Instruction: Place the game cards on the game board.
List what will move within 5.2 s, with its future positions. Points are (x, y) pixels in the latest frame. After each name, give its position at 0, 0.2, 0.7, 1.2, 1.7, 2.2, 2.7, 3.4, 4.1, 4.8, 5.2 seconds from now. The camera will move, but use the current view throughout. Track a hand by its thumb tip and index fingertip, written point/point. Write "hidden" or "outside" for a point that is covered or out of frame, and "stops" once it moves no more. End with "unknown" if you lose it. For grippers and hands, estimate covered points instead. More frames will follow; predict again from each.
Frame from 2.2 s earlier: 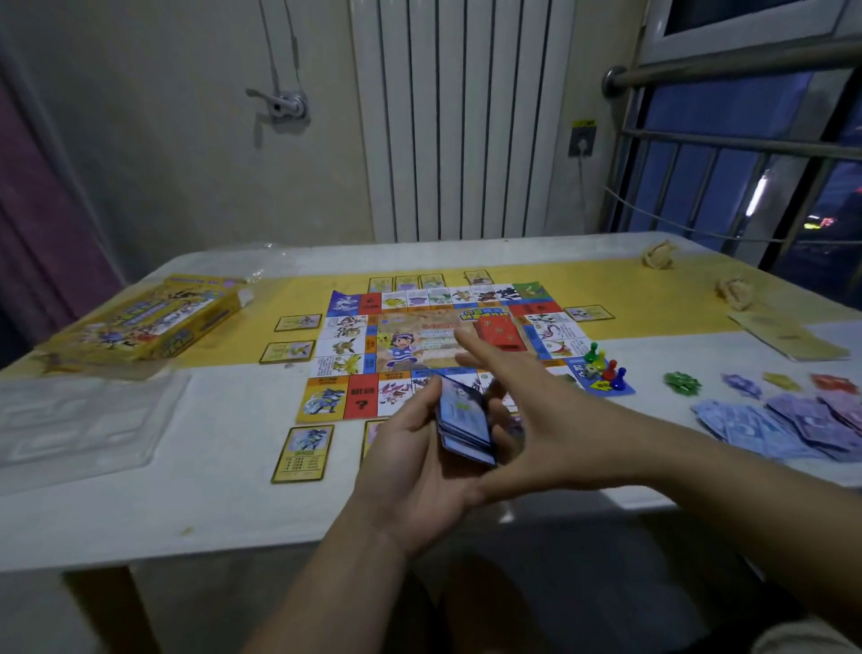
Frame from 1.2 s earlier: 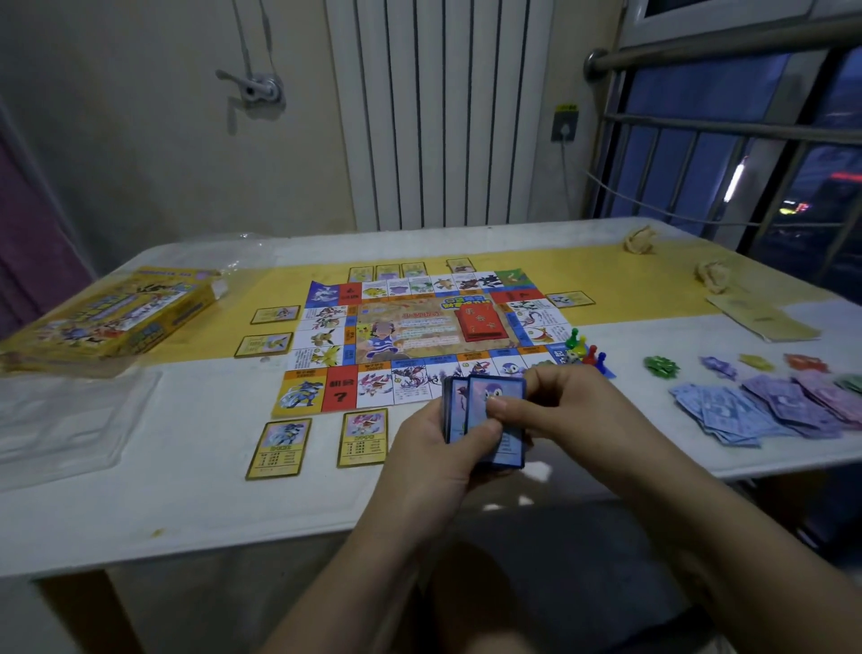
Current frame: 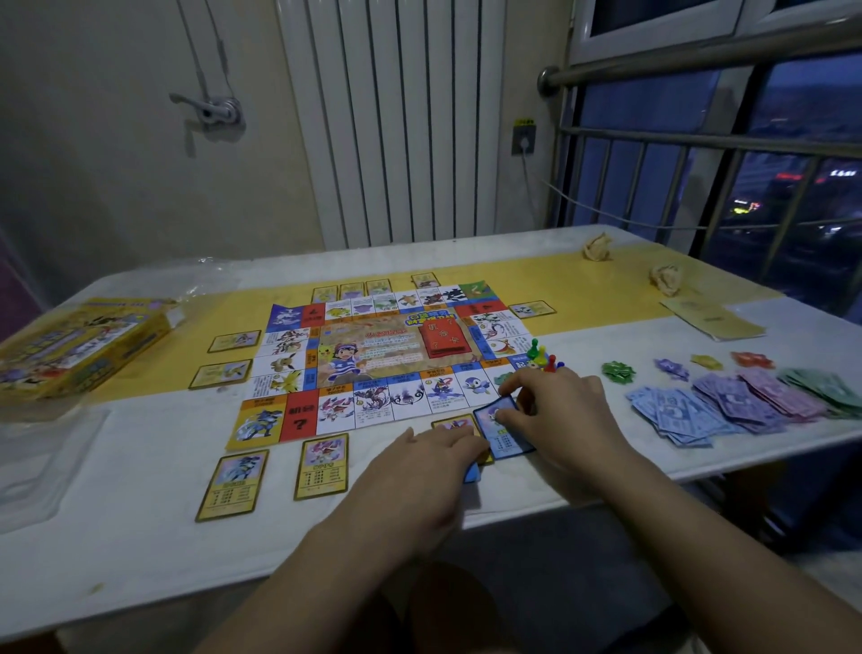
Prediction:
stack of blue game cards: (471, 473) (472, 471) (500, 480) (495, 473) (471, 418) (411, 440) (400, 487) (292, 440) hidden hidden (358, 446)
blue card with dark red creature: hidden hidden hidden hidden hidden (416, 434) (425, 479) (385, 453) (372, 458) (378, 449) (378, 449)
left hand: (461, 471)/(502, 413) (460, 470)/(503, 415) (490, 478)/(531, 425) (489, 470)/(529, 417) (473, 418)/(510, 369) (396, 370)/(455, 392) (430, 478)/(436, 449) (295, 437)/(325, 412) (342, 507)/(367, 437) (336, 461)/(357, 394) (310, 368)/(401, 398)
right hand: (488, 396)/(495, 376) (507, 388)/(508, 363) (524, 449)/(522, 401) (512, 454)/(501, 406) (500, 404)/(484, 353) (417, 400)/(438, 413) (424, 458)/(443, 472) (369, 428)/(375, 406) (357, 507)/(350, 444) (352, 471)/(341, 406) (358, 404)/(385, 417)

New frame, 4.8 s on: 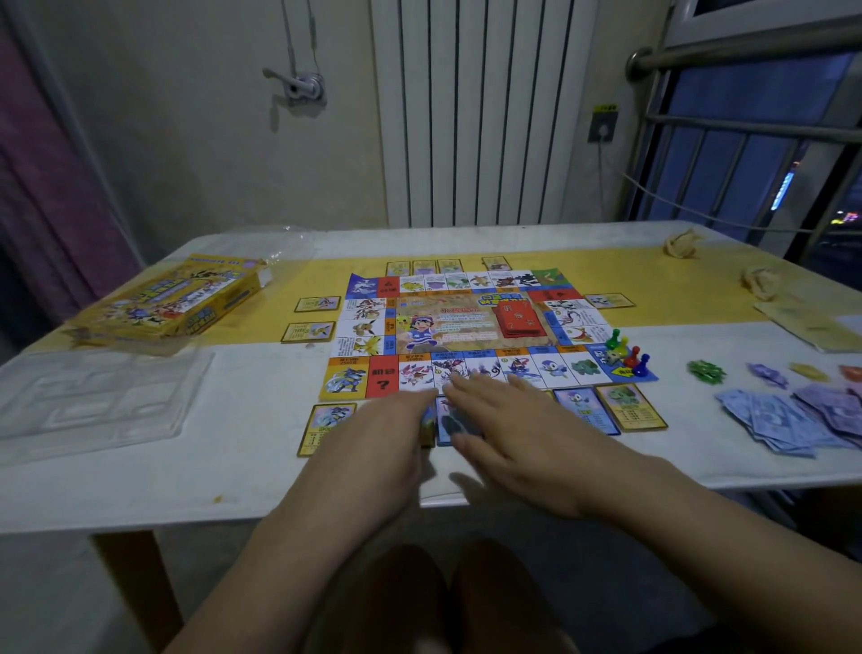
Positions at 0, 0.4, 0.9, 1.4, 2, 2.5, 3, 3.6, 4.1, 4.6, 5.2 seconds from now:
stack of blue game cards: hidden (454, 406) (476, 442) (494, 430) (519, 345) (520, 312) (512, 311) (524, 320) (523, 295) (549, 234) (541, 298)
blue card with slender red creature: hidden (457, 402) (493, 437) (528, 435) (592, 303) (637, 307) (624, 312) stops
blue card with orange bird: hidden hidden hidden hidden hidden (520, 310) (512, 309) (525, 320) (552, 294) (604, 247) (647, 333)
blue card with purple creature: hidden hidden hidden hidden hidden hidden hidden hidden hidden (550, 233) (541, 297)
left hand: (428, 419)/(450, 359) (415, 329)/(499, 367) (499, 432)/(520, 414) (534, 432)/(537, 408) (555, 326)/(553, 305) (531, 282)/(539, 268) (524, 283)/(533, 268) (539, 312)/(552, 289) (565, 292)/(562, 276) (590, 230)/(584, 197) (566, 269)/(563, 257)
right hand: (446, 429)/(433, 369) (458, 367)/(481, 383) (498, 406)/(510, 425) (529, 419)/(536, 434) (592, 316)/(596, 313) (643, 301)/(640, 296) (618, 310)/(628, 300) (597, 256)/(597, 258) (549, 273)/(558, 291) (605, 250)/(600, 259) (641, 319)/(645, 313)

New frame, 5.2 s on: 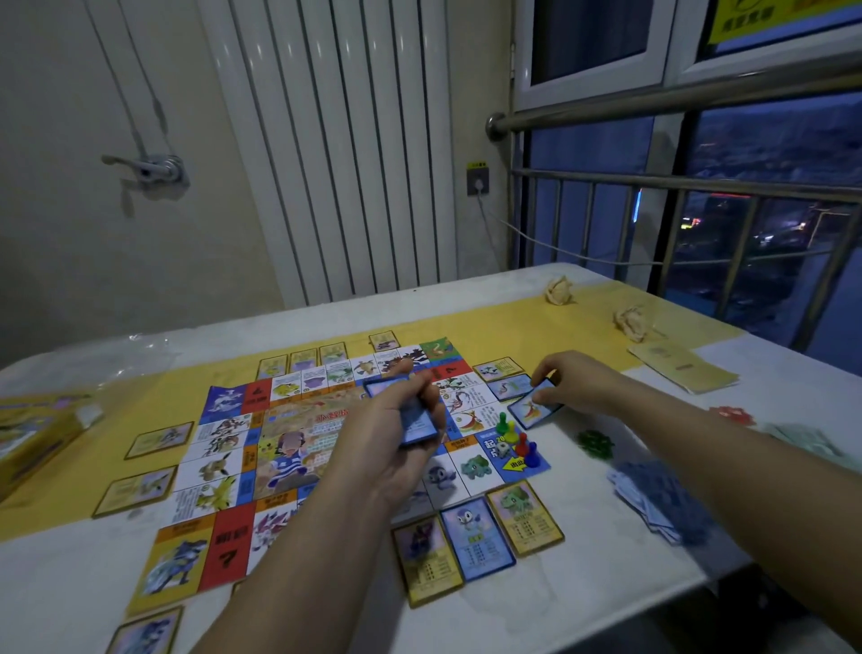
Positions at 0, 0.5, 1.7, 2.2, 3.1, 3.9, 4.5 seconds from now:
stack of blue game cards: (405, 410) (407, 421) (258, 515) outside outside outside outside
blue card with purple creature: (405, 409) (407, 420) (385, 517) (388, 566) (380, 568) (366, 586) (362, 582)
left hand: (425, 374)/(423, 356) (415, 388)/(422, 375) (284, 501)/(327, 461) outside/(345, 572) outside/(335, 583) outside/(329, 585) outside/(328, 582)
right hand: (527, 392)/(530, 382) (523, 397)/(535, 378) (354, 499)/(352, 487) (352, 552)/(358, 522) (342, 552)/(354, 533) (346, 627)/(350, 579) outside/(340, 578)

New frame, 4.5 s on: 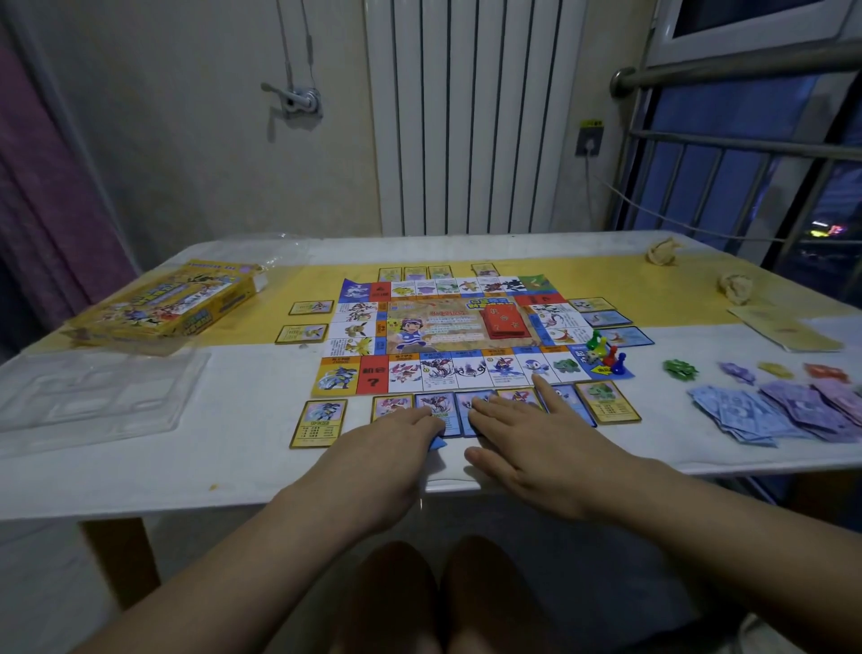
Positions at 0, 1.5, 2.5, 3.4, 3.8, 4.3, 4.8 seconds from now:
stack of blue game cards: (438, 442) (340, 357) (266, 327) (257, 334) (293, 319) (293, 249) (305, 281)
blue card with yellow creature: hidden (382, 367) (287, 358) (292, 350) stops
blue card with brown creature: hidden hidden hidden hidden (276, 300) (283, 225) (308, 265)
left hand: (419, 456)/(455, 398) (380, 358)/(383, 342) (275, 336)/(277, 311) (262, 281)/(278, 286) (275, 259)/(330, 291) (307, 240)/(320, 228) (323, 277)/(328, 267)
right hand: (465, 446)/(459, 404) (386, 347)/(388, 348) (290, 381)/(296, 379) (292, 324)/(291, 318) (296, 291)/(319, 305) (312, 226)/(318, 235) (356, 229)/(338, 251)

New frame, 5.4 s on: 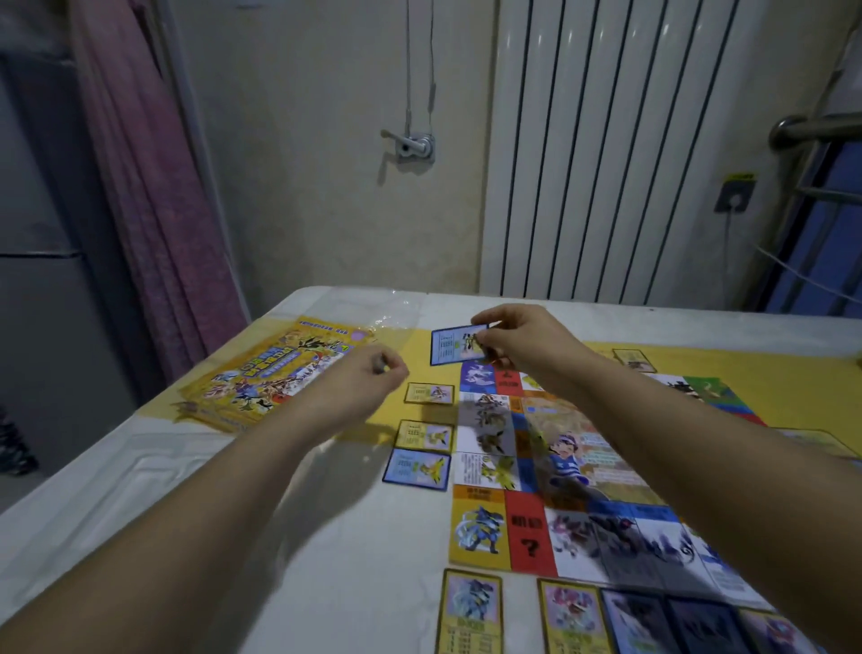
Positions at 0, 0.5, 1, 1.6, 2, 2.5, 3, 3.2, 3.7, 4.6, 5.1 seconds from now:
stack of blue game cards: (379, 364) (410, 412) (411, 423) (411, 422) (413, 421) (450, 360) (639, 466) (662, 494) (601, 489) (402, 309) (396, 303)
blue card with brown creature: (459, 344) (428, 401) (427, 408) stops
blue card with pale green creature: hidden hidden hidden hidden hidden (454, 358) (649, 463) (668, 488) (641, 497) (487, 332) (474, 345)
left hand: (407, 364)/(411, 373) (411, 410)/(429, 389) (413, 420)/(430, 409) (413, 419)/(432, 408) (415, 415)/(431, 406) (445, 277)/(482, 298) (651, 464)/(689, 453) (669, 490)/(701, 472) (652, 503)/(647, 479) (408, 304)/(422, 293) (398, 296)/(411, 287)
right hand: (479, 333)/(470, 325) (433, 389)/(438, 388) (451, 385)/(432, 384) (446, 392)/(439, 379) (450, 390)/(440, 376) (458, 326)/(461, 328) (653, 409)/(653, 439) (707, 413)/(689, 460) (666, 486)/(667, 509) (500, 336)/(489, 331) (477, 348)/(479, 341)

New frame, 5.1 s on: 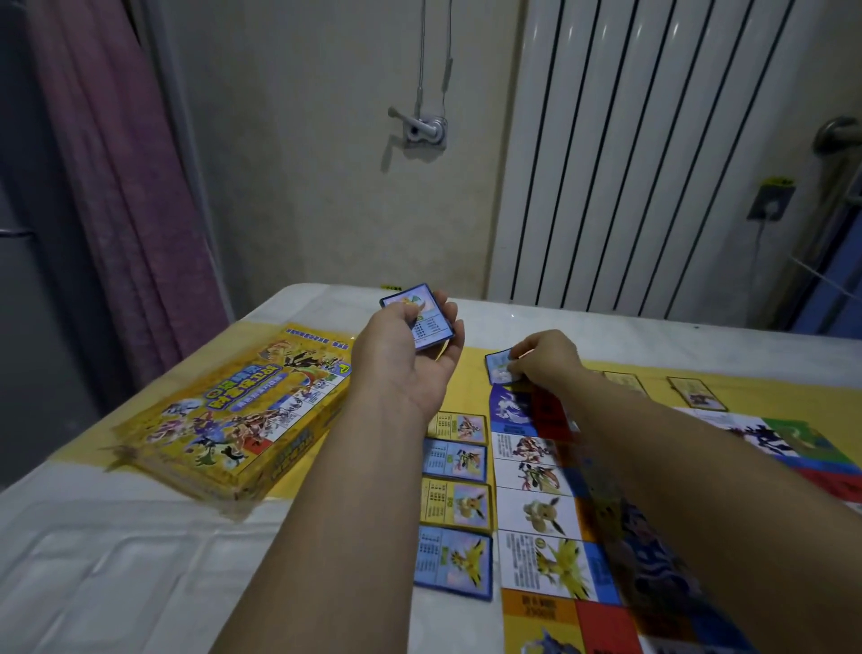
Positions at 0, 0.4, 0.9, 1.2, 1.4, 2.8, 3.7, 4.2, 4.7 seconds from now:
stack of blue game cards: (419, 317) (427, 320) (533, 357) (728, 391) outside (714, 376) (603, 337) (668, 343) (698, 378)
blue card with orange creature: (419, 316) (427, 319) (538, 355) (730, 388) outside (774, 412) (660, 386) (662, 390) hidden
left hand: (423, 309)/(439, 297) (434, 316)/(449, 302) (543, 353)/(564, 328) (745, 385)/(797, 359) outside (735, 381)/(750, 377) (590, 330)/(605, 323) (652, 326)/(645, 348) (679, 359)/(671, 381)
right hand: (508, 371)/(509, 362) (505, 364)/(511, 356) (574, 302)/(569, 328) (748, 356)/(751, 365) outside (802, 397)/(790, 352) (670, 385)/(657, 390) (727, 374)/(693, 364) (726, 401)/(698, 390)

